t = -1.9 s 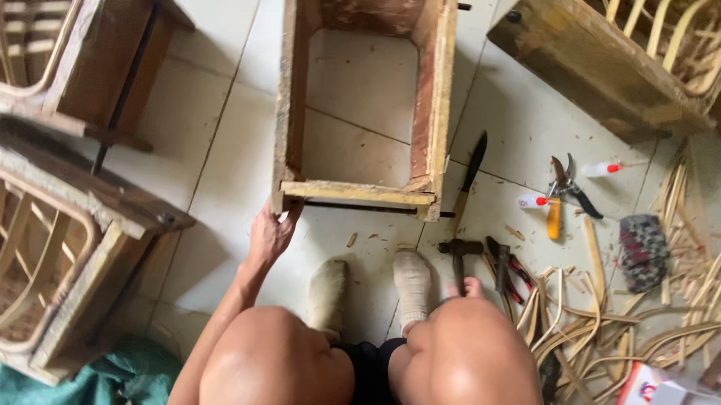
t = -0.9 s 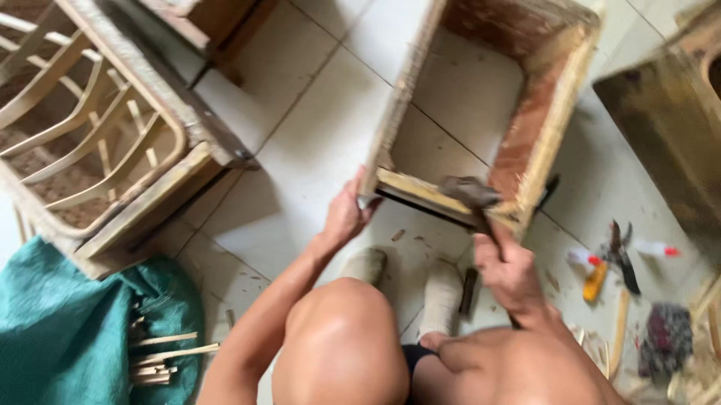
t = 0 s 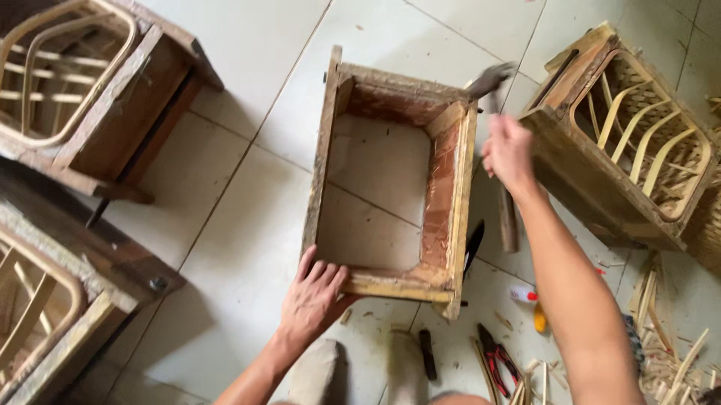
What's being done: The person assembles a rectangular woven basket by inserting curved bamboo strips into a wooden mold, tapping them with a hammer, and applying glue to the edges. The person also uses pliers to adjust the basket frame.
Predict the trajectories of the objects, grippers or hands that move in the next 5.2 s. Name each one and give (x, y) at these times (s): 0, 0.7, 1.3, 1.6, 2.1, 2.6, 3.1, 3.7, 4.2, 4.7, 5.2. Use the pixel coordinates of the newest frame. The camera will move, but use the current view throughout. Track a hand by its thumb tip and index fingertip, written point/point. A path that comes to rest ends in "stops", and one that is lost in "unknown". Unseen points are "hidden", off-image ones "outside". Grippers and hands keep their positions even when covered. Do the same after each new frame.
empty wooden mold: (394, 186) (381, 194) (409, 110) (437, 114) (437, 114) hidden hidden hidden hidden hidden hidden
wooden mold with woven basket: (622, 141) (622, 141) (622, 141) (622, 141) (622, 141) (622, 141) (622, 141) (622, 141) (594, 124) (482, 202) (412, 210)
hammer: (496, 113) (366, 140) (519, 387) outside outside outside stops
knife with wooden handle: (473, 245) (473, 245) (473, 245) (473, 245) (473, 245) (476, 293) (505, 341) (535, 392) stops
left hand: (360, 295)/(346, 268) (361, 301)/(345, 267) (381, 150)/(377, 116) (372, 165)/(368, 146) (311, 310)/(308, 297) (351, 325)/(347, 310) (340, 296)/(338, 290) (336, 251)/(322, 224) (331, 254)/(316, 227) (352, 272)/(329, 230) (382, 312)/(368, 285)
right hand: (490, 118)/(484, 132) (373, 160)/(369, 167) outside outside outside/(494, 404) (448, 326)/(456, 330) outside (558, 205)/(569, 198) (528, 121)/(541, 141) (405, 286)/(421, 283) (467, 364)/(478, 354)

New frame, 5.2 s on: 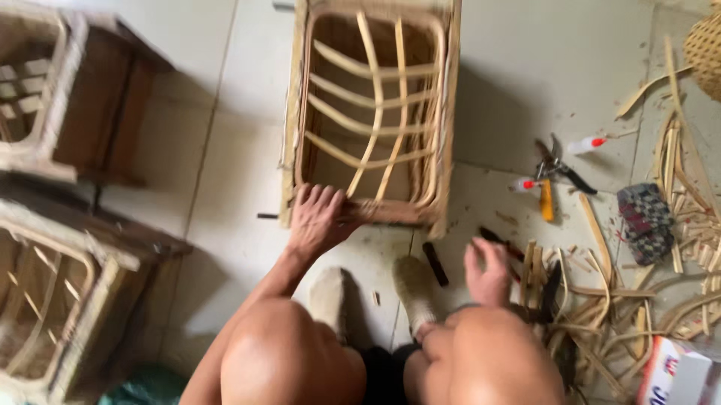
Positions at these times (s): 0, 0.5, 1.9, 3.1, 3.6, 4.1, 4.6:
wooden mold with woven basket: (370, 113) (367, 113) (364, 120) (387, 122) (389, 121) (378, 121) (372, 120)
hammer: (518, 315) (518, 315) (524, 273) (307, 205) (304, 103) (323, 2) outside
dark metal socket wrench: (435, 264) (451, 282) (473, 301) stops
left hand: (364, 220)/(343, 196) (384, 257)/(385, 233) (342, 232)/(349, 207) (266, 217)/(281, 202) (310, 209)/(299, 195) (344, 239)/(337, 206) (328, 239)/(351, 208)
right hand: (460, 255)/(471, 244) (456, 298)/(466, 287) (518, 296)/(513, 298) (331, 215)/(316, 188) (314, 122)/(305, 104) (330, 31)/(333, 40) (404, 6)/(402, 16)

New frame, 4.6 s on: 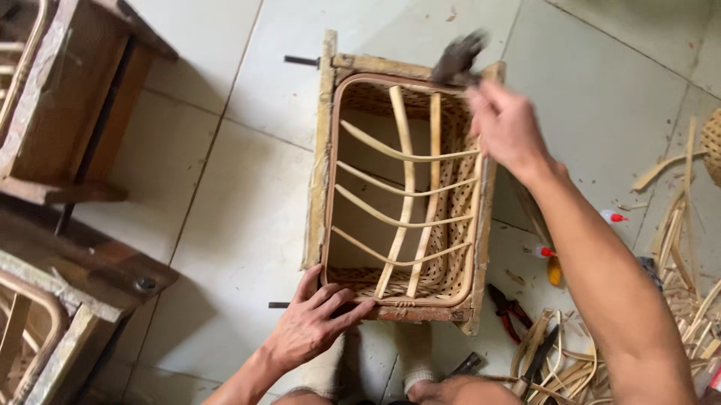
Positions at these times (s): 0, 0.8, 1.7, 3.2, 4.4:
wooden mold with woven basket: (403, 189) (392, 191) (400, 203) (377, 181) (359, 173)
hammer: (467, 77) (504, 101) (501, 323) (470, 344) (470, 344)
glue bottle with red cap: (541, 251) (541, 251) (541, 251) (541, 251) (525, 247)
left hand: (340, 320)/(374, 298) (338, 316)/(370, 296) (319, 274)/(306, 238) (298, 277)/(296, 266) (285, 274)/(283, 262)
right hand: (472, 87)/(464, 91) (511, 115)/(502, 104) (502, 346)/(505, 324) (529, 270)/(550, 267) (521, 246)/(522, 245)

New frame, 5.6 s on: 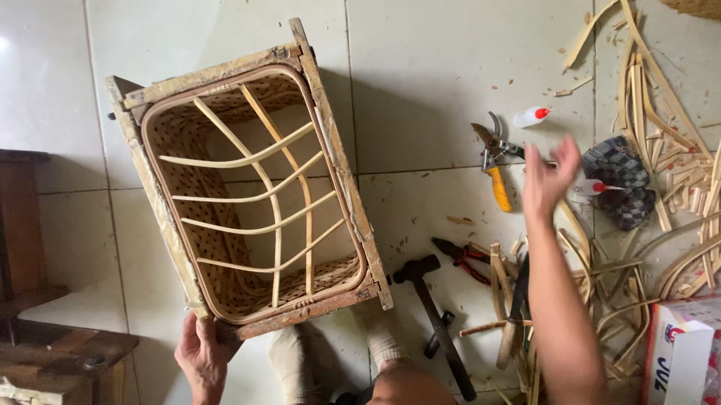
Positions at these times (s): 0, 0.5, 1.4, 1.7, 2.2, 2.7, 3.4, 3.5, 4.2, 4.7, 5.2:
wooden mold with woven basket: (250, 194) (269, 194) (256, 198) (256, 197) (254, 198) (259, 198) (264, 196) stops
glue bottle with red cap: (531, 117) (437, 84) (216, 91) (210, 89) (213, 92) (252, 83) (274, 75) (274, 74) (313, 67) (351, 117) (341, 139)
left hand: (204, 319)/(206, 306) (188, 309)/(199, 296) (203, 169)/(157, 148) (202, 173)/(160, 148) (198, 176)/(156, 147) (202, 176)/(158, 147) (198, 178)/(160, 146) (196, 178)/(158, 147) (188, 178)/(157, 144) (190, 179)/(156, 146) (187, 177)/(149, 143)
right hand: (530, 155)/(565, 143) (427, 95)/(433, 81) (240, 108)/(221, 81) (234, 105)/(216, 80) (235, 101)/(222, 81) (267, 95)/(258, 70) (291, 90)/(277, 60) (291, 88)/(277, 62) (328, 83)/(313, 53) (342, 131)/(360, 124) (339, 133)/(349, 149)

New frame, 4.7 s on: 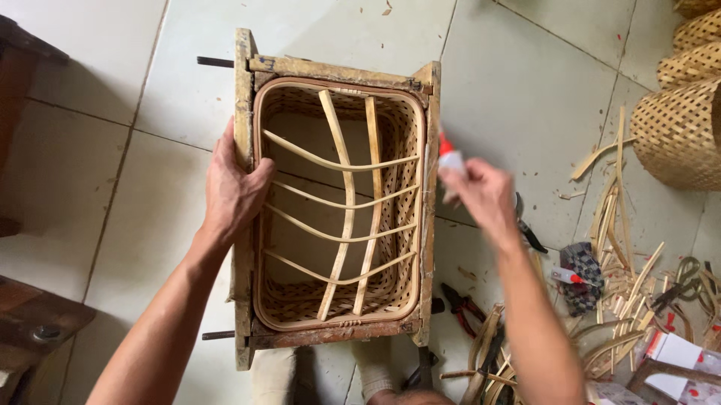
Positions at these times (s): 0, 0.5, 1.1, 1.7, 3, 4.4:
glue bottle with red cap: (451, 161) (435, 176) (438, 170) (438, 210) (432, 255) (428, 304)
right hand: (442, 171)/(446, 167) (440, 172)/(429, 184) (442, 168)/(431, 177) (441, 208)/(430, 214) (436, 252)/(426, 254) (432, 303)/(421, 301)

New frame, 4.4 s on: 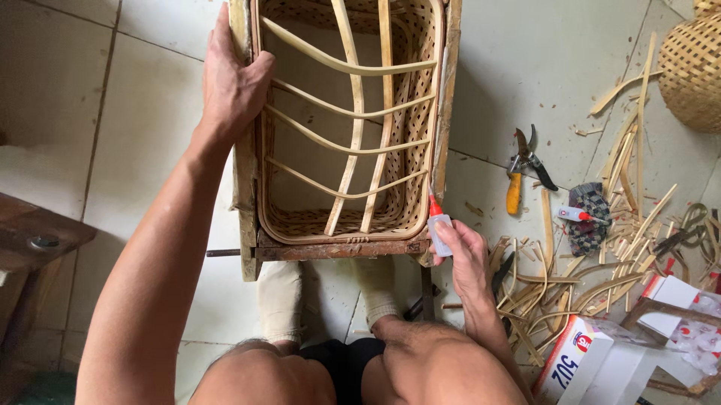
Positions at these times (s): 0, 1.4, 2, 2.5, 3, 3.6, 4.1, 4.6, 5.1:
wooden mold with woven basket: (347, 121) (354, 134) (363, 136) (372, 126) (370, 120) (366, 112) (363, 114) (359, 116) (355, 110)
glue bottle with red cap: (439, 231) (444, 255) (426, 255) (406, 254) (402, 256) (367, 255) (357, 247) (285, 180) (267, 180)
left hand: (262, 57)/outside (286, 242)/(245, 205) (290, 243)/(247, 204) (278, 237)/(250, 206) (271, 235)/(252, 207) (262, 236)/(251, 209) unknown
right hand: (444, 227)/(433, 228) (448, 266)/(452, 241) (431, 267)/(432, 241) (413, 265)/(411, 240) (403, 268)/(401, 240) (373, 269)/(366, 241) (363, 257)/(358, 233) (302, 166)/(276, 160) (283, 167)/(255, 157)

